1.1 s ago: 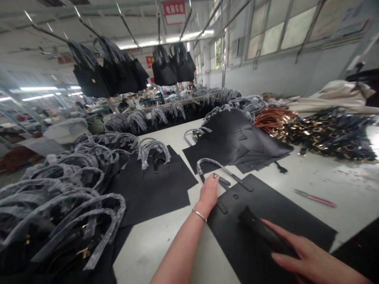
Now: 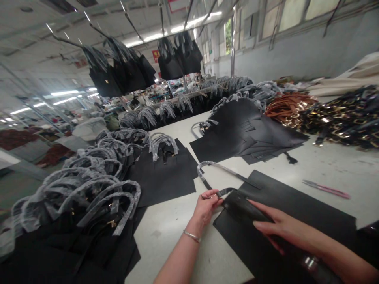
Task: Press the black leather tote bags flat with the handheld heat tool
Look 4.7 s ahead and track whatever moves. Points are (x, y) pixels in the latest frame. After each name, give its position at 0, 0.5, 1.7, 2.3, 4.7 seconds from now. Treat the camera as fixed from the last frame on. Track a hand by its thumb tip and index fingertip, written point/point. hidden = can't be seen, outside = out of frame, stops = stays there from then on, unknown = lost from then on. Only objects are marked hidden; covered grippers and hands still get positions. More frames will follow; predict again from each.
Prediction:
black handheld heat tool: (255, 216) (248, 206) (286, 219) (269, 224) (331, 234)
black leather tote panel with wrapped handle: (278, 229) (278, 227) (284, 222) (286, 233) (271, 249)
left hand: (220, 196)/(217, 192) (220, 195)/(218, 195) (233, 204)/(248, 208) (242, 212)/(235, 203) (217, 209)/(221, 200)
right hand: (252, 221)/(246, 200) (247, 207)/(241, 192) (290, 240)/(276, 200) (275, 239)/(264, 212) (327, 244)/(316, 226)

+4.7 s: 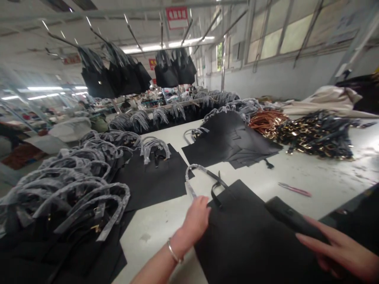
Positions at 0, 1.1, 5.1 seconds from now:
black handheld heat tool: (296, 223) (238, 212) hidden
black leather tote panel with wrapped handle: (252, 241) (239, 237) (176, 154)
left hand: (206, 208)/(209, 200) (242, 249)/(241, 234) (233, 147)/(238, 142)
right hand: (293, 231)/(286, 218) (230, 215)/(229, 208) unknown

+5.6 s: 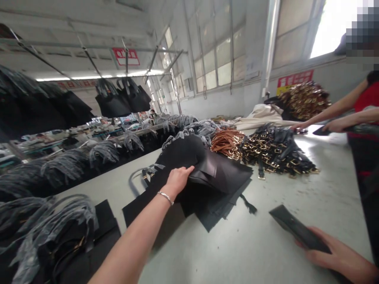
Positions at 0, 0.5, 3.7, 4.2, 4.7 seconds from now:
black handheld heat tool: (299, 230) (300, 226) hidden hidden outside
stack of black leather tote panels: (198, 175) (224, 221) (228, 232) stops
left hand: (184, 175)/(194, 169) (202, 259)/(219, 236) unknown
right hand: (309, 247)/(299, 239) (309, 247)/(298, 236) (273, 162)/(280, 150) unknown

